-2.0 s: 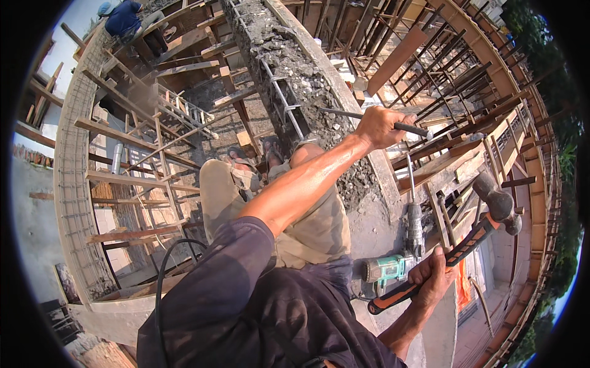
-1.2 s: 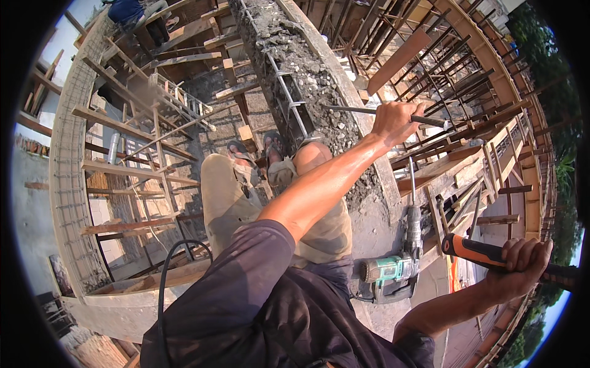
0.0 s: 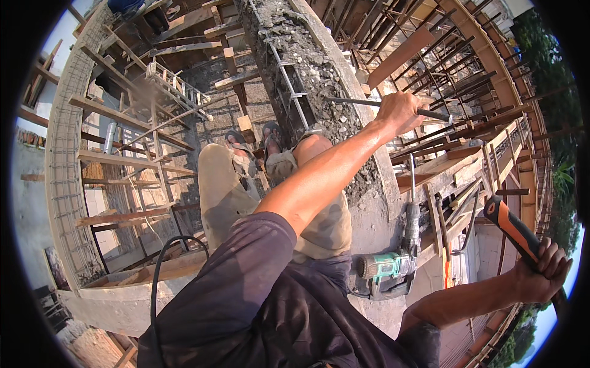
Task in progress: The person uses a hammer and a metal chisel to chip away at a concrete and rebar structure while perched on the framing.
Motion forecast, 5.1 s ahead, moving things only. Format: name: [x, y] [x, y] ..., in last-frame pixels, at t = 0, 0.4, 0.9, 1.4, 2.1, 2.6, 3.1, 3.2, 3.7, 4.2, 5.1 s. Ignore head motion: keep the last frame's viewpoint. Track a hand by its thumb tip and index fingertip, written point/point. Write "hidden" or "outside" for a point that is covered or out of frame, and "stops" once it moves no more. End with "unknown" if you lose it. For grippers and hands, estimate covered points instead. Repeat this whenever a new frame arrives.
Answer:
hammer with orange and black handle: [546, 271] [495, 230] [452, 218] [435, 203] [445, 210] [431, 227] [424, 242] [425, 248] [429, 240] [474, 258] [426, 221]
long metal chisel: [391, 107] [388, 104] [387, 105] [387, 105] [388, 107] [374, 123] [383, 111] [396, 132] [391, 121] [387, 120] [383, 124]
left hand: [426, 113]/[415, 117] [422, 115]/[416, 116] [419, 117]/[410, 116] [418, 121]/[409, 118] [414, 121]/[410, 117] [397, 135]/[386, 140] [417, 129]/[412, 133] [427, 143]/[426, 143] [433, 128]/[414, 135] [419, 134]/[407, 135] [407, 137]/[397, 137]
right hand: [564, 256]/[545, 270] [485, 224]/[478, 241] [442, 210]/[443, 233] [422, 200]/[426, 218] [426, 205]/[430, 223] [420, 219]/[422, 239] [412, 238]/[414, 255] [414, 238]/[414, 255] [421, 234]/[418, 234] [475, 255]/[465, 253] [419, 214]/[418, 229]

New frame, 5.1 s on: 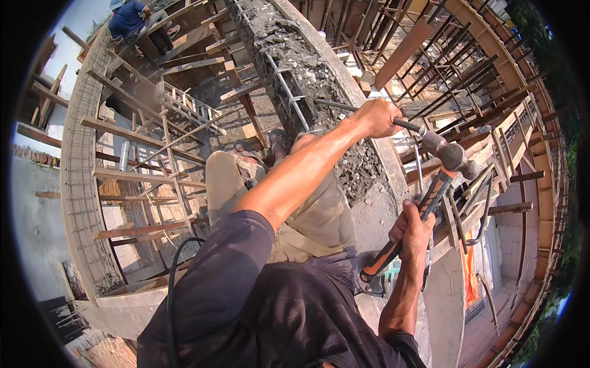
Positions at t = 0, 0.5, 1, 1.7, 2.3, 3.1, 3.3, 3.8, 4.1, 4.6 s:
hammer with orange and black handle: [426, 206] [472, 233] [517, 256] [418, 213] [415, 208] [416, 218] [412, 237] [381, 243] [380, 240] [383, 238]
long metal chisel: [372, 114] [372, 114] [363, 115] [366, 117] [363, 116] [362, 121] [363, 127] [368, 45] [274, 40] [268, 9]
left hand: [399, 124]/[389, 126] [400, 124]/[389, 126] [393, 128]/[383, 127] [390, 130]/[384, 130] [389, 129]/[381, 128] [391, 130]/[380, 135] [398, 136]/[387, 141] [396, 25]/[385, 52] [270, 7]/[275, 32] outside/[269, 11]
right hand: [417, 200]/[418, 216] [447, 208]/[444, 225] [531, 231]/[512, 250] [401, 206]/[408, 218] [399, 201]/[404, 216] [400, 212]/[405, 223] [400, 228]/[404, 238] [372, 240]/[375, 249] stops

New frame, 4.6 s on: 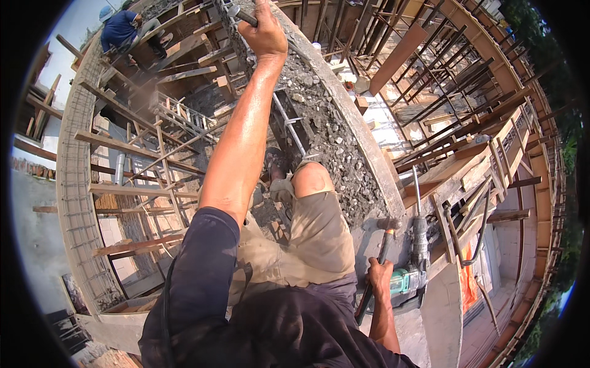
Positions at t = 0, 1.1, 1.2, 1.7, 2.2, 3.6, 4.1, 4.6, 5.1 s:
hammer with orange and black handle: [381, 259] [420, 254] [441, 252] [462, 253] [424, 215] [374, 261] stops
long metal chisel: [265, 30] [364, 115] [369, 117] [362, 103] [366, 118] [279, 10] [272, 44] [263, 37] [212, 62]
left hand: [260, 6]/[265, 33] [398, 119]/[387, 125] [404, 120]/[388, 125] [401, 102]/[389, 105] [400, 118]/[384, 124] outside [268, 16]/[269, 40] [264, 11]/[269, 38] [223, 38]/[220, 63]
right hand: [371, 259]/[373, 266] [408, 245]/[407, 259] [426, 241]/[423, 256] [454, 239]/[441, 258] [413, 203]/[412, 223] [365, 260]/[367, 269] stops

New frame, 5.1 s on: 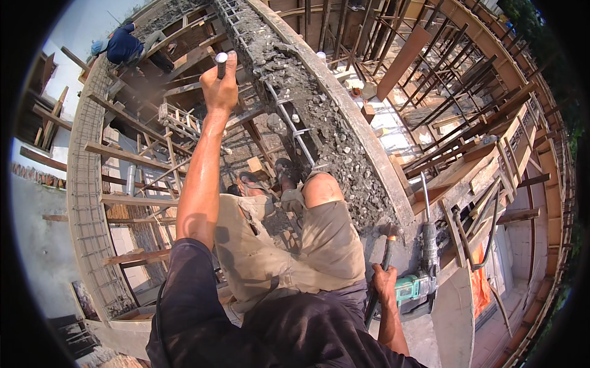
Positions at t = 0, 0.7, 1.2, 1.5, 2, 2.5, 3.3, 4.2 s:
hammer with orange and black handle: [383, 269] [398, 269] [498, 231] [448, 196] [424, 187] [474, 161] [435, 183] hidden
long metal chisel: [221, 78] [362, 109] [363, 108] [363, 111] [353, 97] [358, 91] [350, 90] [350, 90]
left hand: [231, 54]/[229, 79] [401, 97]/[388, 109] [407, 92]/[389, 106] [407, 100]/[395, 104] [388, 74]/[380, 86] [387, 68]/[379, 81] [383, 71]/[376, 81] [383, 77]/[375, 85]
right hand: [375, 266]/[377, 274] [392, 262]/[394, 274] [489, 202]/[472, 229] [440, 178]/[444, 202] [416, 171]/[423, 191] [457, 152]/[459, 175] [424, 165]/[435, 191] unknown

